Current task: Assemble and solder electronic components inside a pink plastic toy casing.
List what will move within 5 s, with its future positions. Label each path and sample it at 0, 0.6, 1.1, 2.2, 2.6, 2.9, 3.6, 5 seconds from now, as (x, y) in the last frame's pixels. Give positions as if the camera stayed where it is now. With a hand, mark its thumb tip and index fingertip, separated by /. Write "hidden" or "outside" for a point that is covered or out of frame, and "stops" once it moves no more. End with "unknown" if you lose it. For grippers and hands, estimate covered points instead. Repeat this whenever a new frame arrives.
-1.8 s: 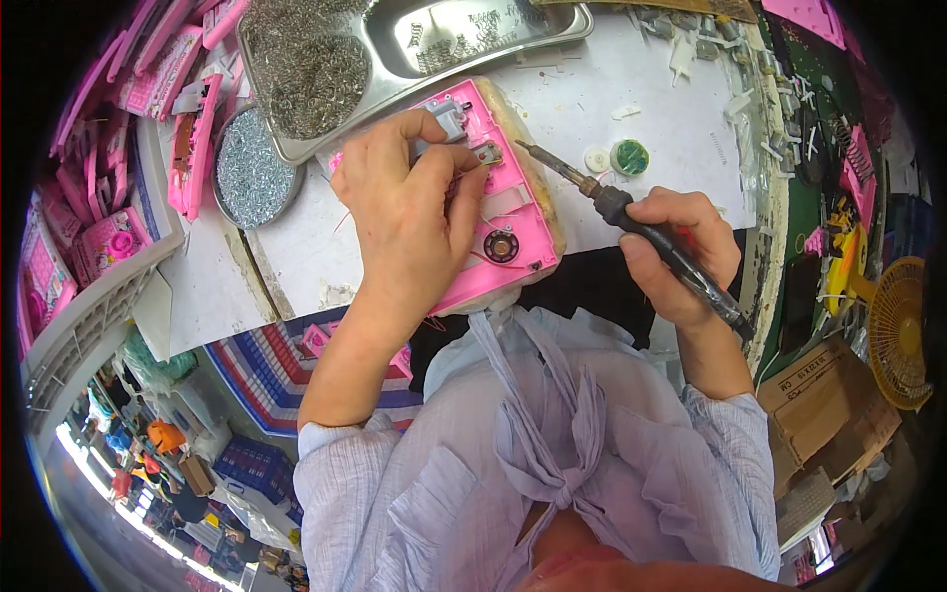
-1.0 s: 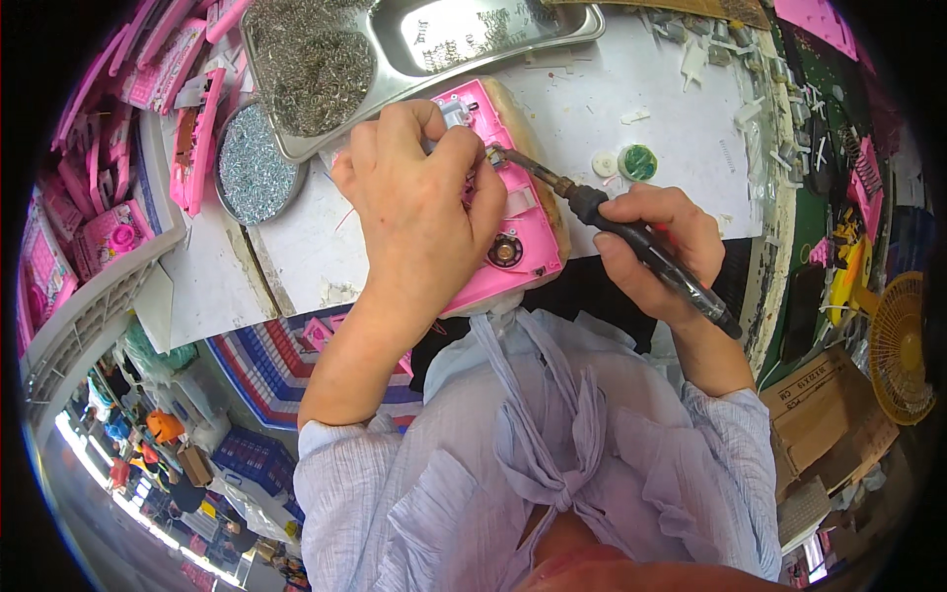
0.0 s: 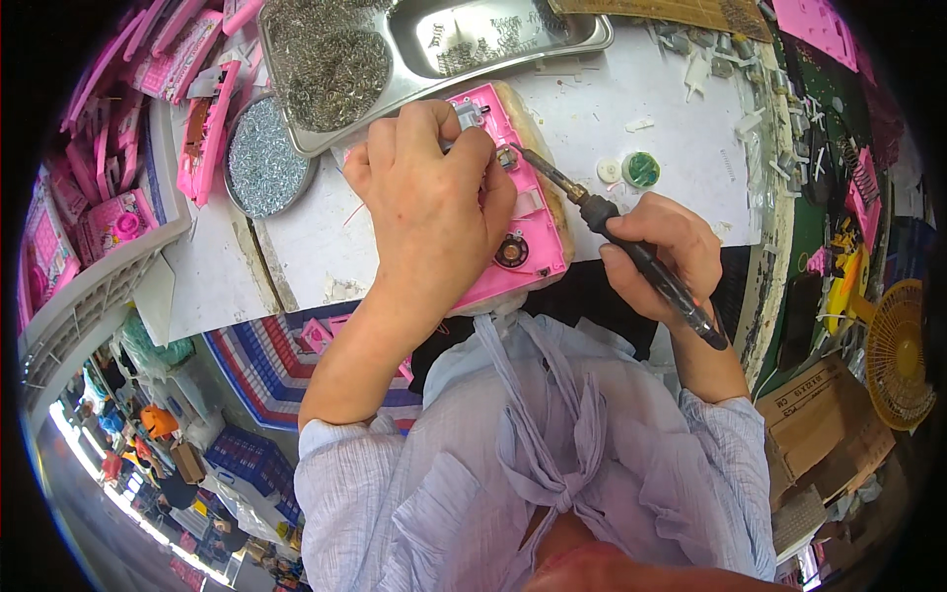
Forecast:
black soldering iron: (629, 241) (646, 216) (526, 145) (465, 137) (473, 163) (546, 157) (572, 236) (584, 221)
pink toy casing with electronics: (496, 210) (456, 202) (458, 216) (457, 219) (455, 218) (465, 211) stops
left hand: (486, 170)/(483, 156) (390, 227)/(374, 213) (420, 171)/(417, 160) (417, 172)/(414, 168) (426, 179)/(414, 175) (436, 178)/(423, 178) stops
right hand: (601, 244)/(617, 219) (621, 229)/(639, 197) (496, 182)/(483, 111) (439, 159)/(410, 105) (464, 180)/(431, 135) (500, 181)/(507, 124) (549, 230)/(552, 213) (560, 219)/(557, 204)

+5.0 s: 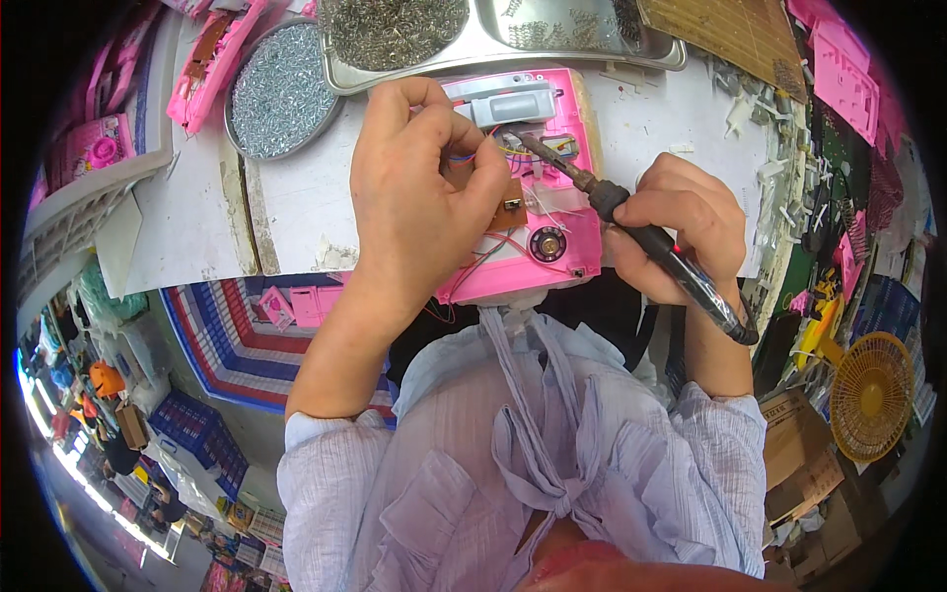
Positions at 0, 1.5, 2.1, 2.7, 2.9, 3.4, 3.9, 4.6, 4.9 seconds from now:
black soldering iron: (639, 229) (633, 216) (660, 226) (679, 224) (717, 224) (600, 158) (713, 216) (675, 297) (670, 300)
left hand: (484, 144)/(470, 147) (480, 139)/(465, 143) (478, 139)/(466, 141) (484, 150)/(469, 139) (524, 219)/(536, 190) (533, 186)/(528, 177) (534, 211)/(540, 195) (528, 227)/(530, 215) (529, 228)/(531, 216)
right hand: (609, 221)/(623, 207) (600, 211)/(613, 191) (625, 222)/(649, 204) (647, 224)/(678, 205) (688, 227)/(720, 207) (564, 178)/(578, 126) (664, 235)/(706, 196) (646, 296)/(659, 277) (638, 296)/(653, 278)

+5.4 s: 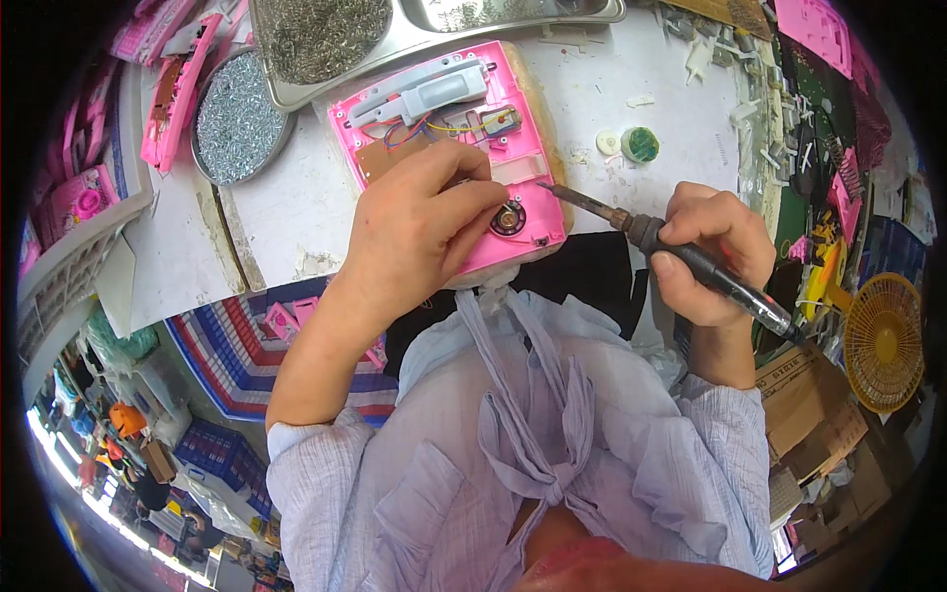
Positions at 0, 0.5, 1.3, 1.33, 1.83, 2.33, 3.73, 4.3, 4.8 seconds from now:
black soldering iron: (678, 252) (682, 249) (655, 259) (655, 259) (652, 257) (720, 244) (858, 232) (858, 193) (858, 193)
pink toy casing with electronics: (451, 160) (451, 156) (453, 153) (453, 153) (452, 155) (452, 156) (454, 159) (465, 166) (472, 167)
left hand: (485, 209)/(492, 193) (486, 207)/(497, 195) (489, 210)/(502, 194) (488, 210)/(502, 194) (486, 216)/(504, 195) (489, 230)/(515, 208) (402, 220)/(389, 195) (465, 167)/(476, 124) (477, 159)/(488, 123)
right hand: (648, 256)/(667, 229) (649, 253)/(671, 228) (623, 268)/(637, 244) (623, 267)/(637, 244) (616, 261)/(628, 237) (696, 249)/(715, 223) (857, 227)/(842, 208) (505, 119)/(541, 118) (526, 110)/(546, 109)

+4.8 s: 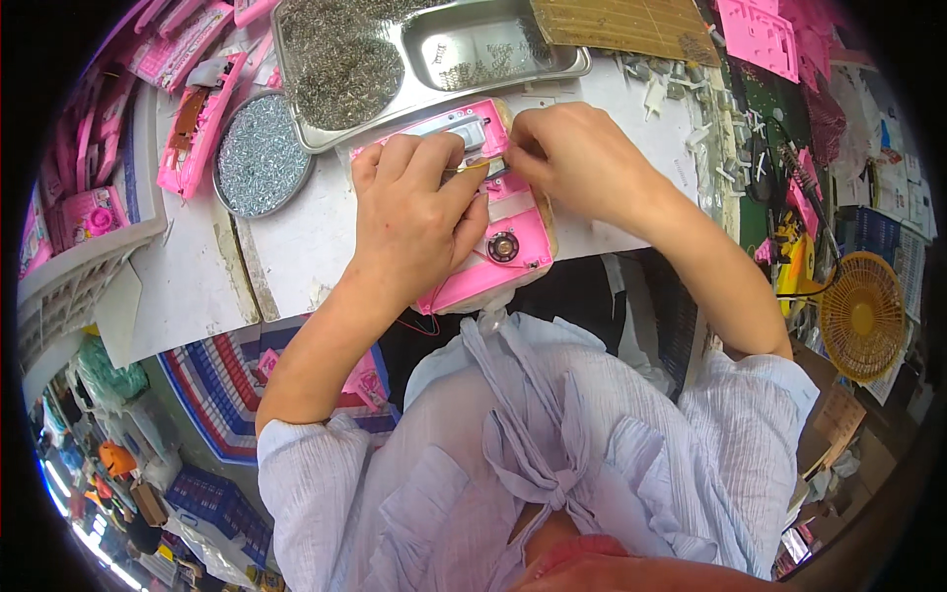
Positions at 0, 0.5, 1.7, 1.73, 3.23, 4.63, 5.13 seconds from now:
pink plastic back cover: hidden hidden (764, 32) (766, 31) (465, 206) (450, 207) (453, 201)
left hand: (475, 200)/(483, 169) (479, 199)/(477, 177) (481, 143)/(500, 117) (477, 144)/(501, 114) (430, 207)/(363, 141) (423, 268)/(370, 194) (436, 298)/(377, 198)
right hand: (514, 157)/(529, 156) (516, 172)/(524, 160) (790, 51)/(790, 40) (794, 47)/(794, 36) (529, 206)/(521, 157) (529, 253)/(495, 177) (531, 260)/(498, 176)

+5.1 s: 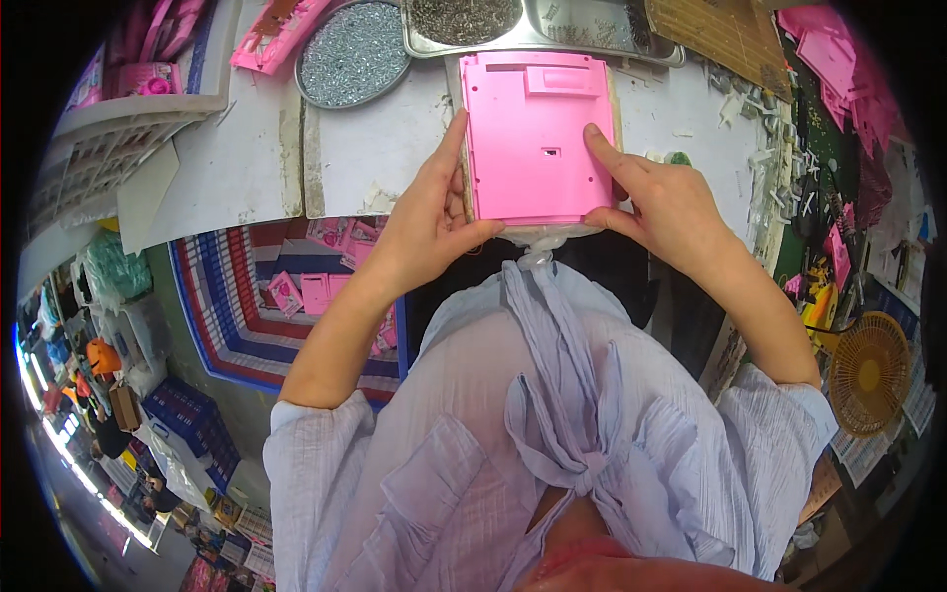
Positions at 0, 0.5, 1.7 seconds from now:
left hand: (495, 228)/(462, 119) (341, 72)/(335, 67) (447, 86)/(421, 83)
right hand: (595, 217)/(586, 129) (565, 137)/(555, 94) (593, 62)/(597, 52)

